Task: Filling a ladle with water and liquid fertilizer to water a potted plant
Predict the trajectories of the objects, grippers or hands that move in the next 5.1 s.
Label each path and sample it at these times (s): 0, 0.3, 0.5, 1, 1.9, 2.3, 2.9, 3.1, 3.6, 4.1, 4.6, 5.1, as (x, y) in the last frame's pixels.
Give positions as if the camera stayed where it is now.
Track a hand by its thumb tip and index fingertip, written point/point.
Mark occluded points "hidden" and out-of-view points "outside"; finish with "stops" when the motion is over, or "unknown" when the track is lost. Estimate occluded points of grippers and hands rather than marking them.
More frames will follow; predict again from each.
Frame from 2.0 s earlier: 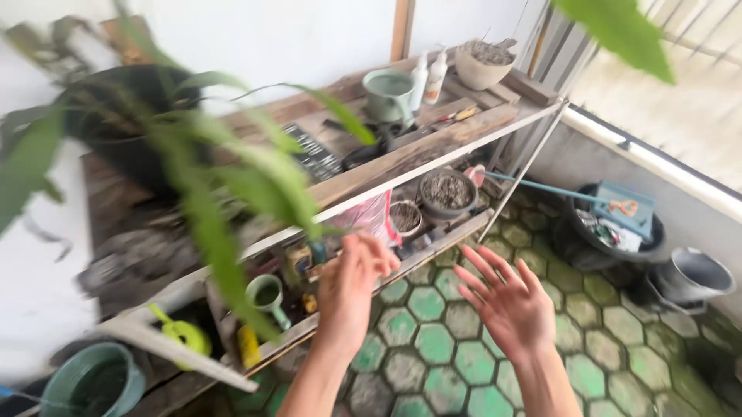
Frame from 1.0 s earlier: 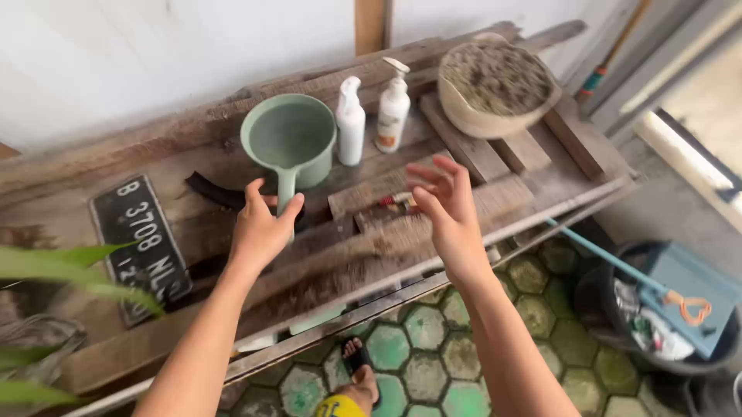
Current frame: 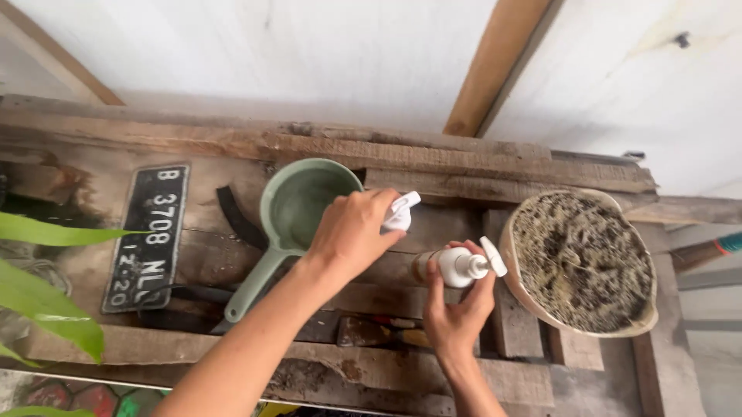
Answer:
green plastic ladle: (307, 208) (307, 208) (307, 208) (307, 208) (320, 214) (319, 217) (328, 221) (328, 223) (325, 223) stops
white spray bottle: (394, 218) (445, 213) (461, 216) stops
white pump bottle with orange label: (452, 266) (483, 301) (501, 320) (438, 320) (363, 247) (352, 239) (338, 235) (347, 236) (327, 234) (329, 237) (377, 225) (383, 225)
left hand: (400, 236)/(397, 210) (450, 224)/(445, 205) (479, 214)/(471, 192) (445, 237)/(451, 160) (291, 277)/(283, 253) (257, 259)/(268, 237) (252, 252)/(278, 231) (248, 250)/(272, 242) (244, 250)/(255, 255) (244, 248)/(251, 255) (247, 246)/(261, 246) (249, 248)/(261, 242)
right hand: (435, 265)/(466, 248) (462, 292)/(499, 279) (483, 310)/(524, 302) (422, 307)/(480, 293) (361, 253)/(369, 219) (360, 252)/(361, 207) (353, 248)/(346, 191) (356, 246)/(357, 220) (352, 246)/(346, 184) (355, 248)/(355, 190) (385, 231)/(417, 194) (396, 230)/(430, 195)

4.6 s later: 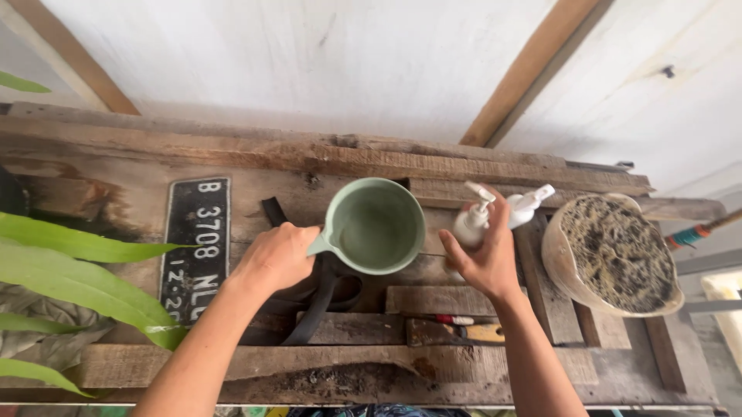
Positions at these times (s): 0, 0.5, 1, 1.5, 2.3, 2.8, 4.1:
thin red-handled tool: (446, 319) (446, 319) (446, 319) (437, 323) (382, 209) (362, 213) (353, 220)
right hand: (444, 234)/(477, 199) (446, 234)/(481, 200) (469, 298)/(474, 292) (455, 334)/(459, 327) (383, 206)/(389, 203) (372, 213)/(374, 210) (366, 212)/(368, 212)

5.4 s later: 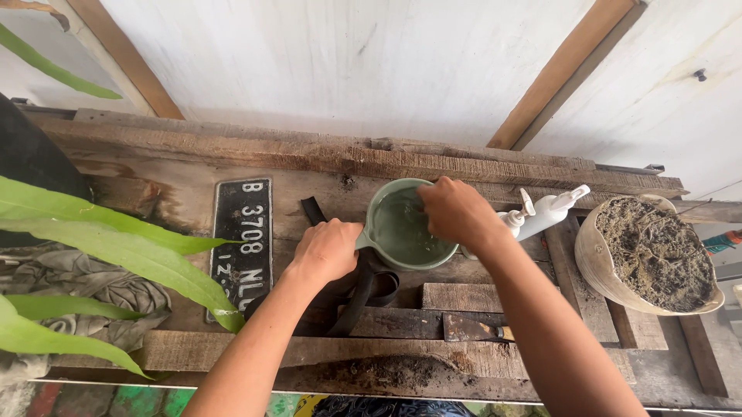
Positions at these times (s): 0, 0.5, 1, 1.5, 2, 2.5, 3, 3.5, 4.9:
thin red-handled tool: (425, 215) (408, 195) (403, 200) (415, 205) (420, 221) (424, 238) (391, 219) (429, 216) (500, 306)
left hand: (350, 250)/(352, 247) (348, 246)/(348, 251) (348, 247)/(349, 248) (349, 249)/(351, 248) (350, 249)/(352, 245) (349, 248)/(351, 247) (348, 249)/(350, 247) (348, 251)/(351, 246) (370, 231)/(377, 214)
right hand: (433, 215)/(428, 209) (413, 194)/(416, 199) (414, 197)/(414, 199) (418, 201)/(421, 201) (432, 203)/(428, 206) (425, 225)/(426, 228) (408, 209)/(409, 213) (429, 206)/(431, 204) (372, 305)/(361, 297)

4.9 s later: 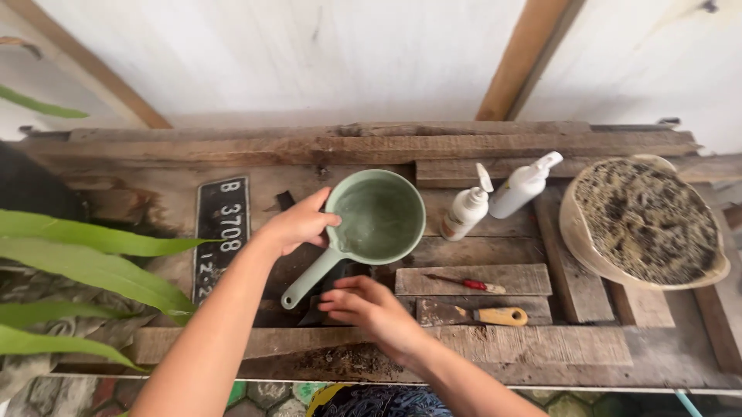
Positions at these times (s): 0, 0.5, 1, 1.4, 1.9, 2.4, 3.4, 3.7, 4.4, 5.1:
green plastic ladle: (373, 219) (378, 221) (377, 218) (400, 259) outside hidden hidden hidden hidden hidden
left hand: (337, 220)/(348, 201) (323, 170)/(348, 168) (310, 162)/(357, 154) (305, 203)/(358, 181) outside unknown
right hand: (335, 293)/(331, 286) (320, 252)/(323, 257) (316, 264)/(320, 260) (327, 333)/(335, 331) outside unknown

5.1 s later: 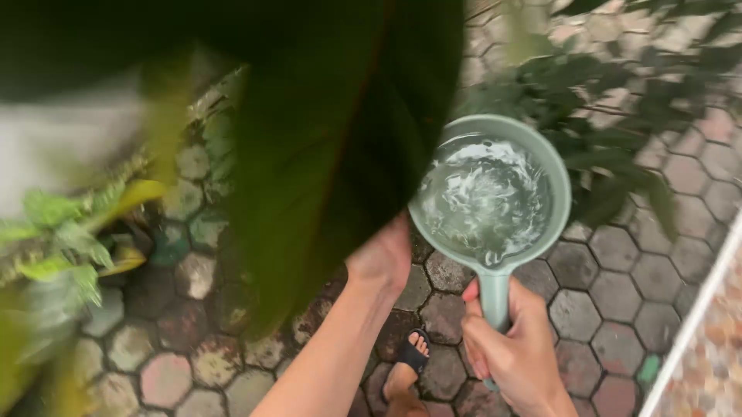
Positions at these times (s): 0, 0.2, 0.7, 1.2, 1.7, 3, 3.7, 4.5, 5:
green plastic ladle: (489, 195) (471, 157) (430, 99) (430, 61) (439, 63) (425, 70) (405, 92) (411, 17) (419, 46)
left hand: (368, 210)/(374, 186) (343, 157)/(374, 124) (320, 89)/(333, 67) (324, 63)/(324, 44) (325, 72)/(324, 59) (314, 96)/(309, 90) (314, 89)/(310, 82) (321, 70)/(316, 63) (316, 78)/(314, 70)
right hand: (465, 329)/(465, 309) (460, 253)/(462, 242) (424, 162)/(420, 152) (429, 104)/(424, 99) (445, 93)/(436, 103) (430, 102)/(424, 110) (420, 119)/(411, 125) (422, 34)/(417, 35) (425, 73)/(420, 79)

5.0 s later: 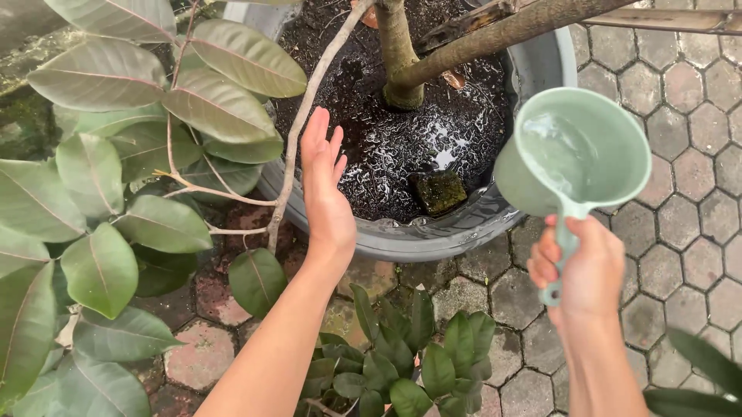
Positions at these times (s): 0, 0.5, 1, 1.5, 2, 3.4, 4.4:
green plastic ladle: (576, 153) (584, 134) (602, 128) (599, 130) (481, 134) (523, 196) (566, 16)
left hand: (321, 150)/(320, 112) (324, 160)/(324, 121) (324, 157)/(328, 119) (318, 149)/(322, 107) (321, 144)/(315, 108) (487, 65)/outside (442, 78)/(498, 3)
right hand: (566, 220)/(549, 224) (568, 202)/(555, 205) (581, 184)/(566, 194) (581, 202)/(565, 209) (478, 205)/(483, 206) (521, 263)/(503, 272) (547, 74)/(540, 79)

